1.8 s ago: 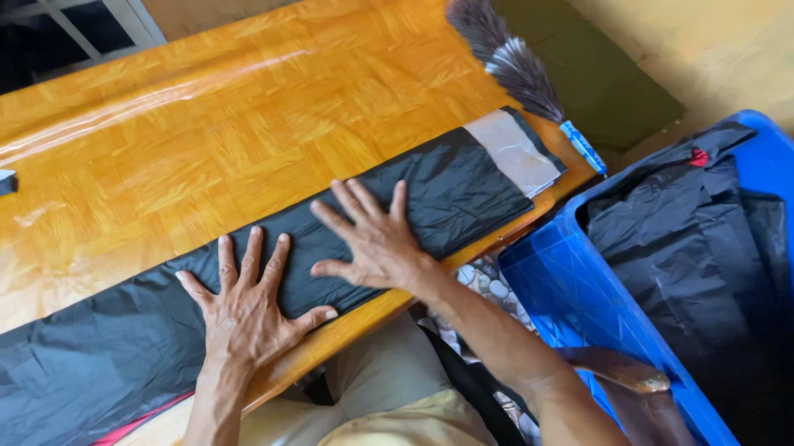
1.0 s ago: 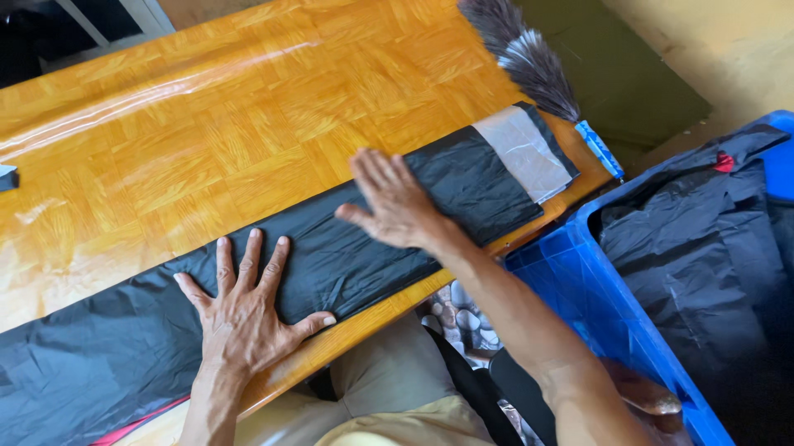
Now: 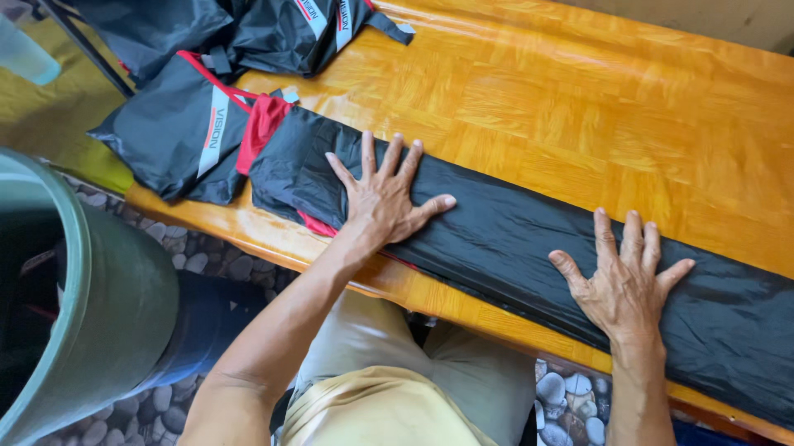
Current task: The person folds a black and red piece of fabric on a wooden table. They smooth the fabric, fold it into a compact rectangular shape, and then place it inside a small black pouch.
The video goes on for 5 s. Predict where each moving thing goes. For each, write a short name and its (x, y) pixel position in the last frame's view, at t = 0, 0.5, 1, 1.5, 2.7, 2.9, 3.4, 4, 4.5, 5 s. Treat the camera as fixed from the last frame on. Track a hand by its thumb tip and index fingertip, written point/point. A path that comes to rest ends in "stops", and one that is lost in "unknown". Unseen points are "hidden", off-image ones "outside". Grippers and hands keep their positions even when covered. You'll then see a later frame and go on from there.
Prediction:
black and red fabric with a silver stripe: (527, 254) (512, 243) (498, 236) (490, 226) (512, 227) (534, 228) (534, 228) (518, 236) (522, 231) (507, 223)
left hand: (454, 197)/(419, 142) (403, 182)/(364, 122) (394, 268)/(417, 172) (372, 251)/(393, 172) (587, 265)/(588, 244) (695, 270)/(735, 271) (735, 336)/(753, 290) (744, 340)/(756, 277) (752, 350)/(757, 278) (741, 348)/(743, 279)
right hand: (555, 258)/(598, 213) (540, 268)/(599, 210) (539, 273)/(578, 216) (521, 253)/(559, 200) (660, 271)/(681, 238) (721, 284)/(761, 248) outside (778, 338)/outside (780, 322)/outside (751, 334)/(788, 314)

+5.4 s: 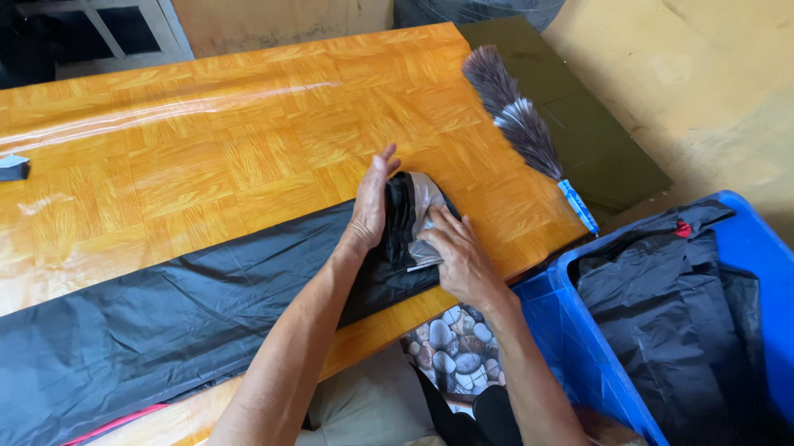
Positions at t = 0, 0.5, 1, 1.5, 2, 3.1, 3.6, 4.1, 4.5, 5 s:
black and red fabric with a silver stripe: (211, 310) (206, 310) (177, 319) (183, 318) (192, 320) (205, 316) (207, 319) (206, 311) (190, 320) (199, 311)
left hand: (381, 157)/(395, 146) (407, 192)/(416, 174) (394, 183)/(384, 155) (367, 170)/(362, 152) (399, 212)/(403, 201) (430, 258)/(418, 196) (431, 260)/(416, 196) (430, 271)/(420, 200) (419, 259)/(413, 200) (406, 254)/(411, 200)
right hand: (445, 264)/(420, 239) (413, 191)/(417, 172) (394, 218)/(401, 179) (393, 222)/(393, 190) (404, 226)/(404, 184) (420, 269)/(433, 231) (425, 286)/(426, 277) (465, 208)/(459, 192) (411, 208)/(421, 178) (416, 235)/(433, 208)

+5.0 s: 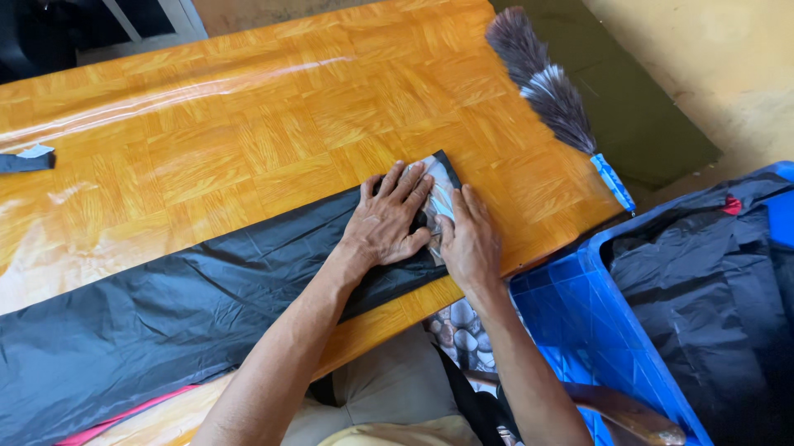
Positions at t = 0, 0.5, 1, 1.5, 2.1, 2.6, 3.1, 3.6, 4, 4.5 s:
black and red fabric with a silver stripe: (217, 297) (217, 294) (211, 298) (206, 307) (199, 311) (202, 307) (207, 304) (218, 298) (204, 306) (212, 302)
left hand: (425, 237)/(430, 180) (423, 220)/(427, 181) (414, 216)/(424, 175) (413, 205)/(403, 166) (425, 269)/(396, 199) (423, 267)/(395, 193) (427, 271)/(414, 187) (424, 270)/(411, 187) stops
right hand: (436, 216)/(453, 188) (444, 219)/(446, 197) (424, 194)/(429, 160) (417, 202)/(416, 162) (411, 207)/(409, 166) (403, 211)/(406, 168) (410, 222)/(417, 163) (464, 200)/(471, 191) (478, 213)/(468, 197) (455, 217)/(468, 198)

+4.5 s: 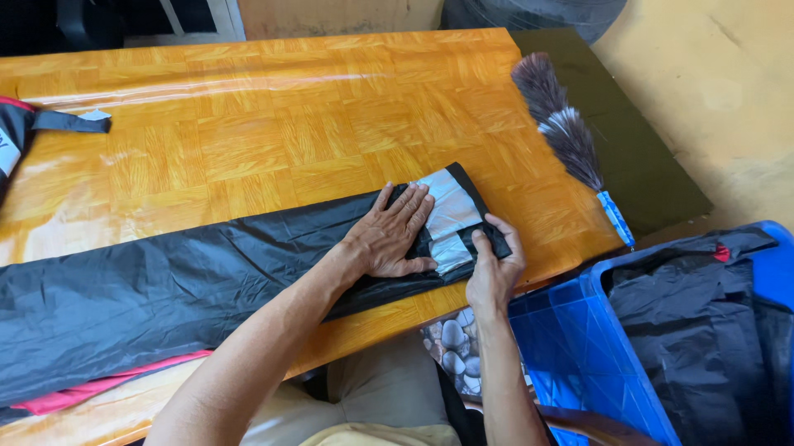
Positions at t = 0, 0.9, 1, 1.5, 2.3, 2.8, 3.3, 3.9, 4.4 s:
black and red fabric with a silver stripe: (242, 275) (217, 279) (213, 280) (166, 299) (157, 296) (155, 294) (157, 294) (154, 298) (166, 296)
left hand: (435, 272)/(432, 198) (430, 275)/(421, 212) (427, 275)/(417, 213) (361, 205)/(381, 196) (353, 193)/(344, 166) (334, 211)/(326, 186) (327, 211)/(323, 196) (323, 212)/(320, 188) (322, 209)/(325, 185)
right hand: (476, 227)/(490, 211) (487, 222)/(498, 211) (487, 224)/(497, 213) (382, 257)/(382, 241) (363, 220)/(370, 186) (354, 227)/(366, 189) (359, 232)/(370, 196) (320, 245)/(347, 197) (319, 256)/(347, 198)

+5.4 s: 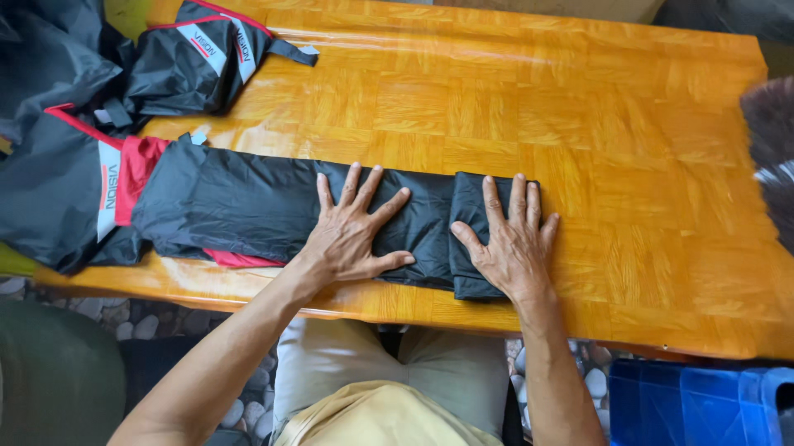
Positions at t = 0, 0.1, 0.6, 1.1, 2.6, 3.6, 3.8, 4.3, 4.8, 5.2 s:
black and red fabric with a silver stripe: (325, 221) (335, 216) (374, 206) (374, 212) (366, 208) (361, 208) (360, 206) (358, 206) (371, 205) (375, 206)
left hand: (412, 260)/(408, 192) (422, 260)/(417, 192) (470, 262)/(502, 248) (461, 265)/(476, 219) (515, 212)/(515, 194) (520, 242)/(515, 192) (519, 240)/(515, 191) (519, 240)/(506, 200) (512, 202)/(516, 190) (514, 207)/(518, 191)
right hand: (453, 227)/(487, 180) (463, 228)/(497, 179) (501, 204)/(544, 171) (485, 216)/(514, 177) (561, 199)/(599, 174) (521, 152)/(528, 156) (506, 161)/(518, 165) (493, 169)/(507, 169) (499, 219)/(526, 189) (505, 223)/(526, 190)

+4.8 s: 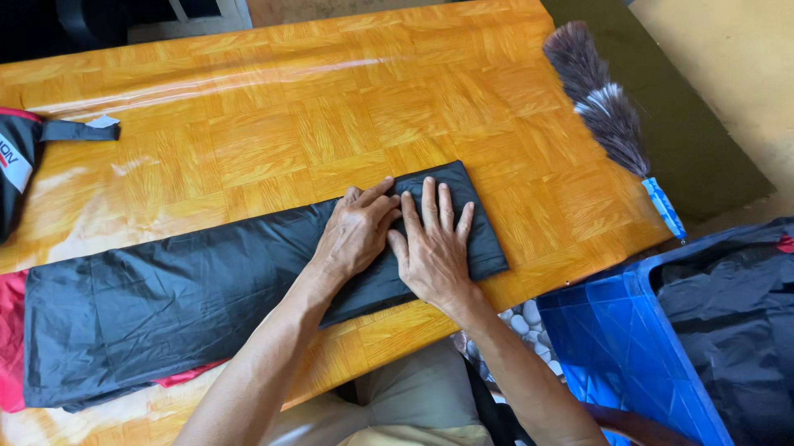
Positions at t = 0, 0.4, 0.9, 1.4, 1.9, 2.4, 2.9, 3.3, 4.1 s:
black and red fabric with a silver stripe: (254, 275) (259, 274) (250, 281) (258, 274) (261, 278) (247, 278) (233, 288) (194, 301) (220, 295)
left hand: (398, 212)/(398, 199) (402, 216)/(400, 199) (402, 223)/(400, 200) (399, 223)/(401, 201) (398, 226)/(399, 195) (406, 233)/(398, 197) (393, 233)/(382, 202) (318, 166)/(324, 153) (290, 185)/(274, 166)
right hand: (392, 235)/(406, 196) (401, 235)/(406, 196) (396, 242)/(438, 165) (398, 244)/(403, 196) (396, 246)/(403, 199) (458, 233)/(497, 196) (410, 271)/(431, 245) (399, 313)/(345, 268) (318, 233)/(322, 193)

